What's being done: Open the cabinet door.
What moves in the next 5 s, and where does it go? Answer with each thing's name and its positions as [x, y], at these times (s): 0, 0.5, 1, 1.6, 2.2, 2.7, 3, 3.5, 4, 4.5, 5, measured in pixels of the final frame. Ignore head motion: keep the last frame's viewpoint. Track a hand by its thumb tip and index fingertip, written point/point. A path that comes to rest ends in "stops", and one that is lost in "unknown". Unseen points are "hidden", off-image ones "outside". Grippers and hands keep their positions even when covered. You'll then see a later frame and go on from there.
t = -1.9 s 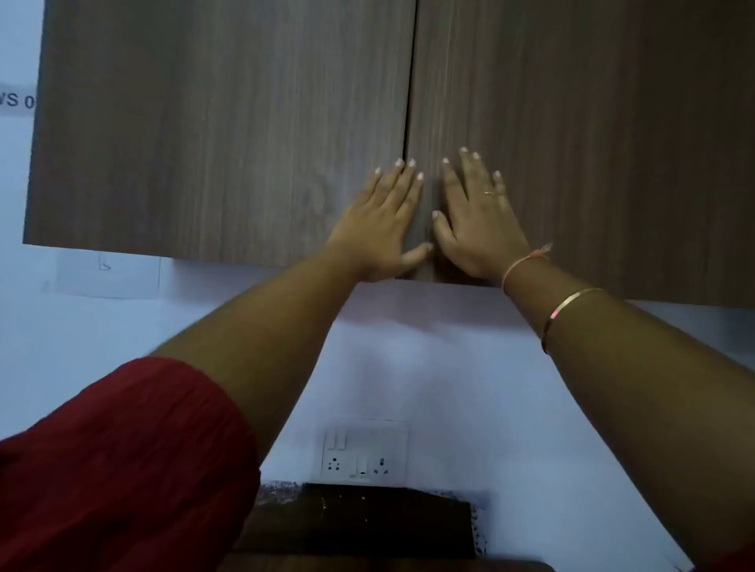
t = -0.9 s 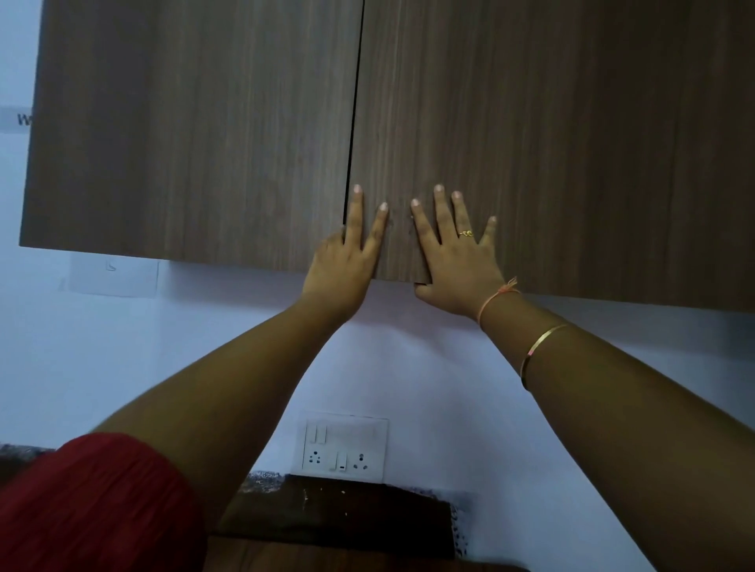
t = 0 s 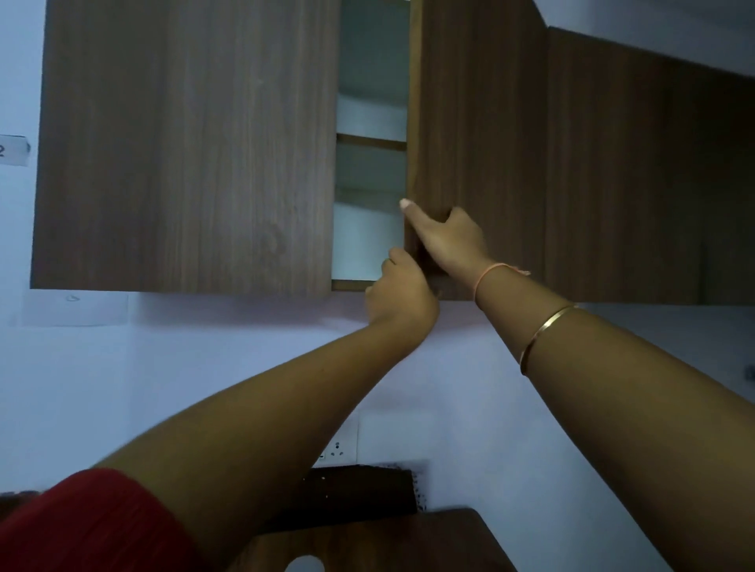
wooden cabinet door with white inner face: [481, 142] [529, 101] [622, 105] [649, 122] [643, 127] [646, 119] [568, 171] stops
wooden cabinet door with white inner face: [186, 142] [186, 142] [186, 142] [186, 142] [186, 142] [186, 142] [186, 142] [186, 142] [186, 142] [186, 142] [197, 176]
left hand: [428, 284]/[406, 264] [541, 283]/[519, 254] outside/[732, 237] outside outside outside outside/[711, 213] [495, 282]/[461, 209] [356, 289]/[329, 225] [338, 297]/[317, 231] [319, 298]/[316, 239]
right hand: [408, 200]/[433, 215] [499, 215]/[512, 214] [725, 210]/[741, 220] outside outside outside [729, 208]/outside [521, 224]/[542, 163] [394, 249]/[412, 207] [348, 238]/[368, 217] [320, 205]/[336, 204]

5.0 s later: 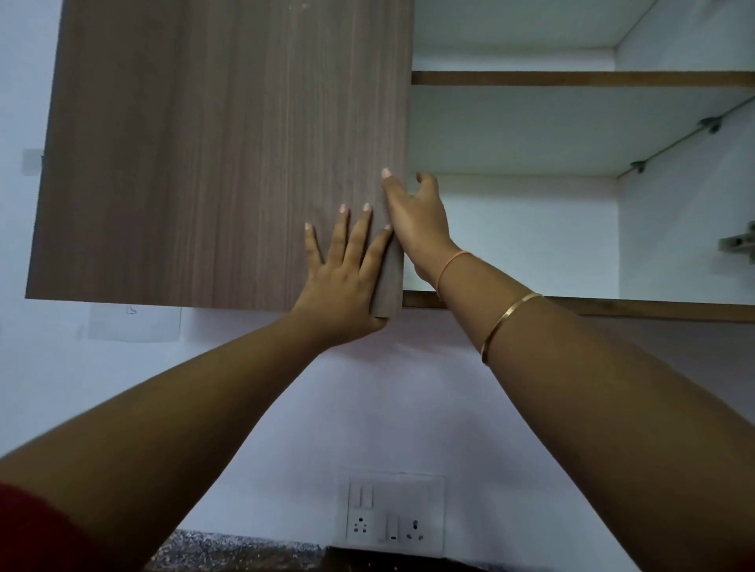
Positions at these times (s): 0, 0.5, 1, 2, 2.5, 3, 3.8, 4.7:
wooden cabinet door with white inner face: [224, 147] [218, 145] [126, 73] hidden hidden hidden hidden hidden
left hand: [386, 318]/[381, 226] [373, 307]/[378, 217] [335, 301]/[336, 173] unknown
right hand: [385, 170]/[413, 174] [378, 173]/[387, 194] [327, 97]/[359, 140] unknown

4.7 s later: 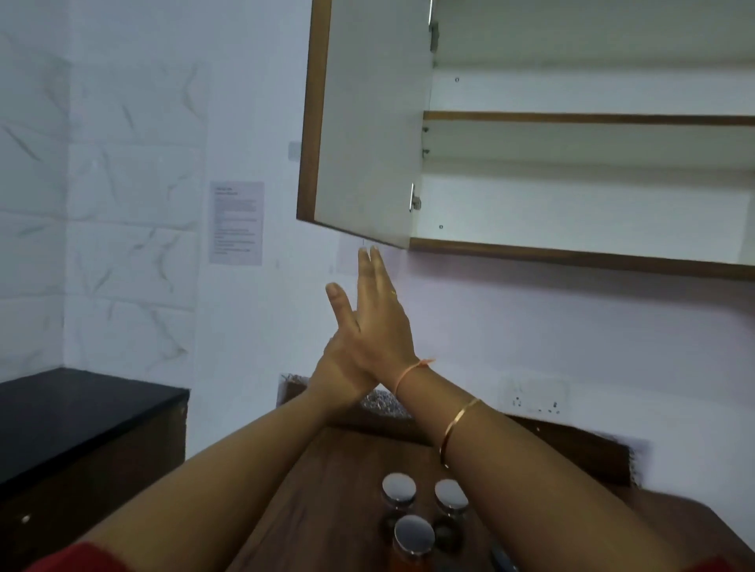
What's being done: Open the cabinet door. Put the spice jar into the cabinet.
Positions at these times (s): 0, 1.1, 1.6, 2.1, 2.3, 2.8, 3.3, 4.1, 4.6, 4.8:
black pepper jar with grey lid: hidden outside [466, 568] [494, 431] [505, 408] [504, 352] [487, 313] [475, 299] [492, 292] [497, 290]
left hand: [411, 363]/[383, 334] outside [439, 551]/[433, 546] [453, 419]/[494, 434] [475, 399]/[509, 419] [487, 355]/[501, 357] [487, 321]/[466, 318] [482, 310]/[457, 304] [491, 301]/[479, 303] [490, 298]/[484, 300]
right hand: [328, 283]/[361, 243] outside/[463, 559] [457, 566]/[468, 534] [503, 416]/[498, 400] [515, 389]/[503, 375] [525, 335]/[515, 320] [508, 286]/[480, 294] [496, 272]/[458, 278] [505, 263]/[487, 269] [510, 260]/[494, 269]

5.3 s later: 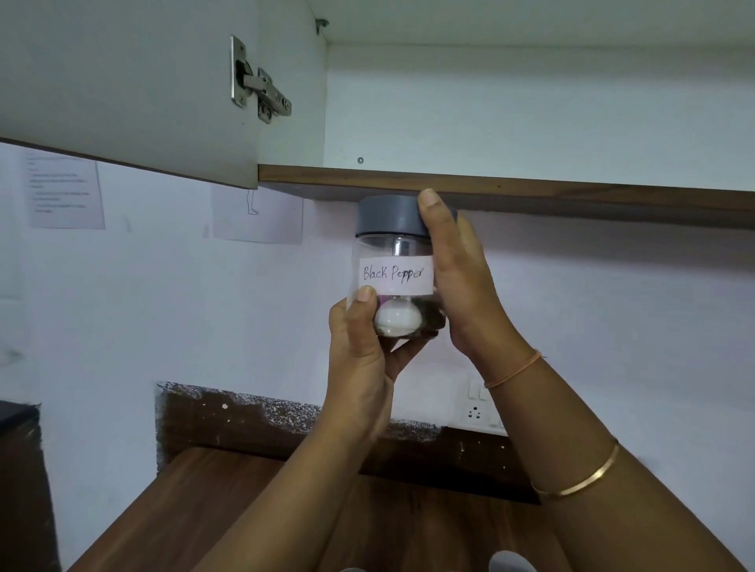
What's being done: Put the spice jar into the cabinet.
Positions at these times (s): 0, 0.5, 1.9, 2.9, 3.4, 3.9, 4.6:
black pepper jar with grey lid: [399, 267] [375, 224] [352, 135] [317, 138] stops
left hand: [371, 285]/[383, 282] [367, 250]/[335, 227] [340, 205]/[325, 166] [335, 212]/[323, 168] [326, 215]/[324, 178] [285, 368]/[283, 327] outside
right hand: [419, 197]/[408, 213] [363, 217]/[393, 193] [325, 128]/[368, 119] [308, 160]/[323, 157] [340, 156]/[343, 166] [309, 315]/[320, 279] outside/[256, 554]

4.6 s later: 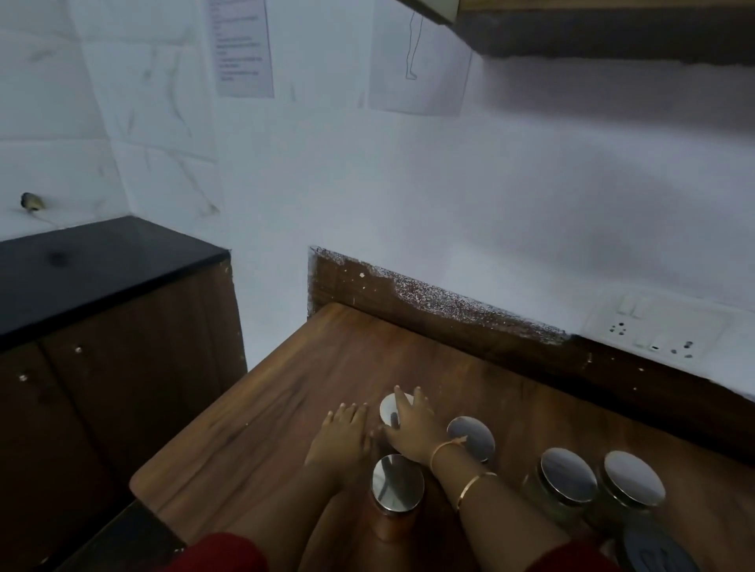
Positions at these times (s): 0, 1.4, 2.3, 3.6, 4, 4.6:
cloves jar with steel lid: [394, 422] [461, 323] [542, 261] [583, 219] [593, 97] outside
left hand: [373, 424]/[367, 397] [430, 310]/[458, 336] [566, 313]/[492, 262] [579, 272]/[538, 206] [587, 161]/[540, 118] [589, 49]/outside
right hand: [380, 421]/[396, 383] [502, 299]/[495, 281] [595, 230]/[541, 224] [628, 170]/[599, 162] [579, 79]/[638, 30] outside

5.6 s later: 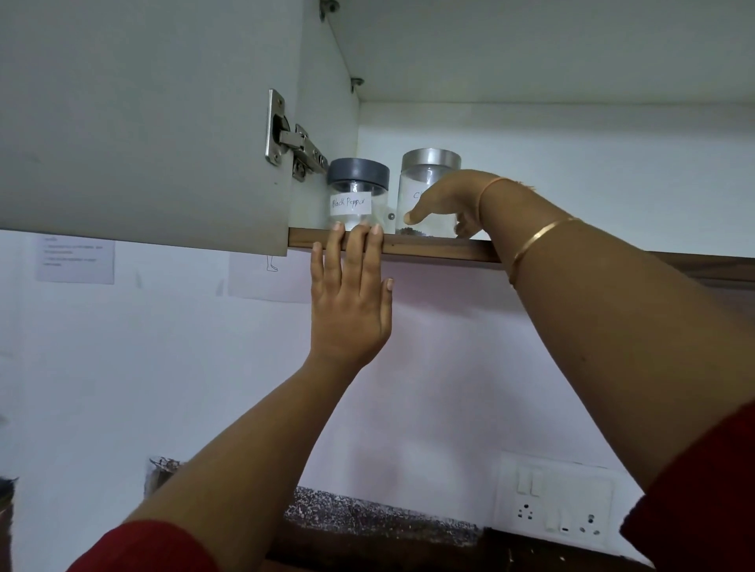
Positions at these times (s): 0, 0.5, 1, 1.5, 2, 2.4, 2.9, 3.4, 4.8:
black pepper jar with steel lid: outside outside outside outside outside outside outside outside [517, 531]
left hand: [382, 273]/[368, 225] [375, 270]/[368, 225] [376, 280]/[370, 229] [381, 303]/[376, 253] outside/[351, 547] outside outside [340, 542]/outside [513, 485]/[425, 385]
right hand: [410, 215]/[428, 194] [401, 215]/[424, 205] [414, 247]/[420, 266] [406, 270]/[417, 243] [357, 566]/[364, 512] outside outside [407, 535]/[400, 493] [523, 380]/[452, 377]

